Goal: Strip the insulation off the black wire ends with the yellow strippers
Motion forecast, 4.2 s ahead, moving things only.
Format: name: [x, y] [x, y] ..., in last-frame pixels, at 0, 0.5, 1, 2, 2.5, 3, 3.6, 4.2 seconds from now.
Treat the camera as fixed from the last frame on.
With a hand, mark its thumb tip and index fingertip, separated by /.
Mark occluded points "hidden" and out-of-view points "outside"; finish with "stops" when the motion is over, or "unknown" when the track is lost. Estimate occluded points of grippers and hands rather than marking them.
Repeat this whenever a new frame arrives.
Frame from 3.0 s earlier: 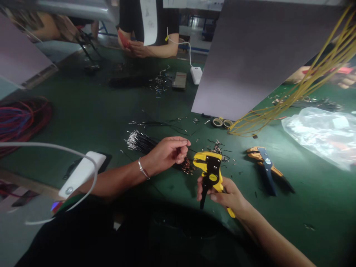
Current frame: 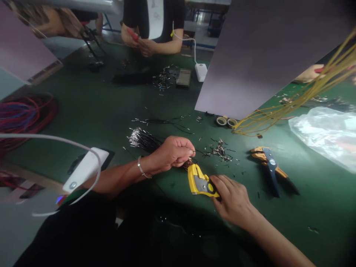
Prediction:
yellow and black wire strippers: [209, 187] [210, 192] [215, 186] [214, 173] [217, 177] [210, 169] [224, 173] [214, 176]
thin black wire: [194, 151] [194, 152] [194, 151] [194, 151] [194, 148] [192, 149] [189, 141] [192, 146]
left hand: [193, 152]/[194, 153] [194, 154]/[193, 154] [194, 153]/[194, 154] [194, 153]/[192, 154] [194, 151]/[193, 150] [193, 149]/[191, 150] [189, 146]/[187, 143] [190, 149]/[192, 147]
right hand: [214, 192]/[207, 179] [216, 197]/[209, 183] [212, 195]/[210, 197] [207, 188]/[203, 180] [210, 192]/[206, 184] [205, 178]/[205, 175] [218, 188]/[211, 177] [213, 197]/[202, 182]

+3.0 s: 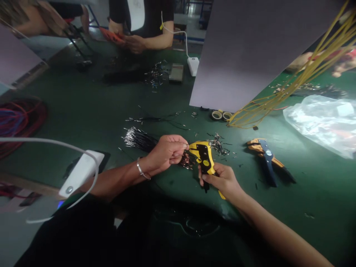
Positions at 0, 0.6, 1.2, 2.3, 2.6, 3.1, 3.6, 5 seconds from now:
yellow and black wire strippers: [206, 165] [220, 167] [211, 171] [211, 173] [208, 170] [205, 173] [204, 171] [205, 169]
thin black wire: [187, 145] [184, 137] [187, 142] stops
left hand: [188, 146]/[186, 146] [183, 142]/[182, 140] [185, 146]/[186, 143] stops
right hand: [203, 174]/[202, 171] [215, 183]/[208, 172] [210, 192]/[199, 178] [204, 186]/[201, 183] [201, 179]/[201, 179] [202, 184]/[201, 185] [202, 183]/[199, 180] [199, 179]/[199, 178]

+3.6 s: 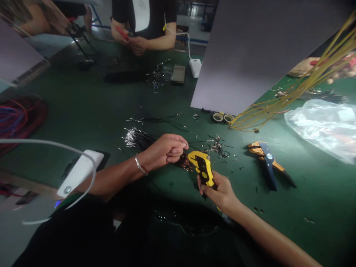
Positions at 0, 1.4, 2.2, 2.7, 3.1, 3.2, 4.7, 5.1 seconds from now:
yellow and black wire strippers: [205, 174] [206, 172] [212, 173] [239, 165] [218, 167] [218, 168] [192, 191] [192, 191]
thin black wire: [187, 145] [189, 146] [189, 146] [186, 139] [184, 138] [183, 138] [196, 160] [195, 159]
left hand: [187, 148]/[187, 146] [188, 149]/[188, 148] [188, 149]/[188, 147] [184, 141]/[183, 140] [183, 143]/[183, 140] [183, 141]/[183, 140] [193, 162]/[195, 166] [194, 158]/[194, 160]
right hand: [202, 186]/[199, 182] [200, 182]/[200, 181] [205, 185]/[204, 183] [223, 173]/[223, 169] [212, 176]/[209, 171] [212, 178]/[209, 173] [201, 171]/[197, 164] [198, 170]/[195, 170]

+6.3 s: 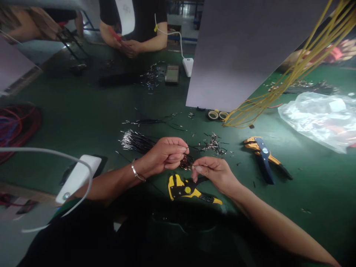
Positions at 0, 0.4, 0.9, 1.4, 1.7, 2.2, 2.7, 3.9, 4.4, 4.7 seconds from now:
thin black wire: [188, 151] [189, 147] [191, 160] [191, 162] [191, 162] [190, 162] [191, 163] [194, 168] [193, 164] [193, 164]
left hand: [188, 151]/[188, 152] [190, 150]/[190, 150] [194, 165]/[192, 163] [192, 168]/[192, 166] [191, 167]/[192, 165] [190, 167]/[191, 165] [190, 168]/[191, 166] [192, 174]/[195, 172] [191, 169]/[193, 167] [191, 168]/[193, 165]
right hand: [195, 168]/[193, 170] [200, 165]/[198, 166] [199, 165]/[197, 166] [198, 167]/[196, 167] [198, 168]/[196, 169] [196, 168]/[195, 168] [196, 170]/[194, 170] [203, 170]/[200, 176] [200, 168]/[197, 170] [198, 167]/[197, 168]

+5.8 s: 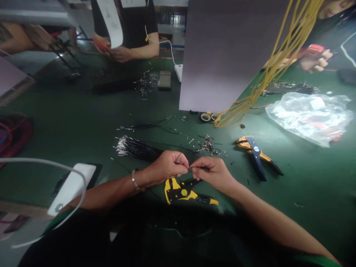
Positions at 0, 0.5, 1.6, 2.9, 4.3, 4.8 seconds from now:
thin black wire: [187, 168] [190, 171] [189, 168] [191, 176] [185, 160] [177, 152]
left hand: [188, 171]/[187, 169] [186, 176]/[188, 174] [186, 172]/[187, 171] [189, 181]/[191, 178] [184, 164]/[183, 162] [179, 155]/[176, 154]
right hand: [193, 170]/[191, 172] [194, 174]/[192, 176] [196, 171]/[194, 176] [197, 175]/[197, 179] [198, 199]/[187, 183] unknown

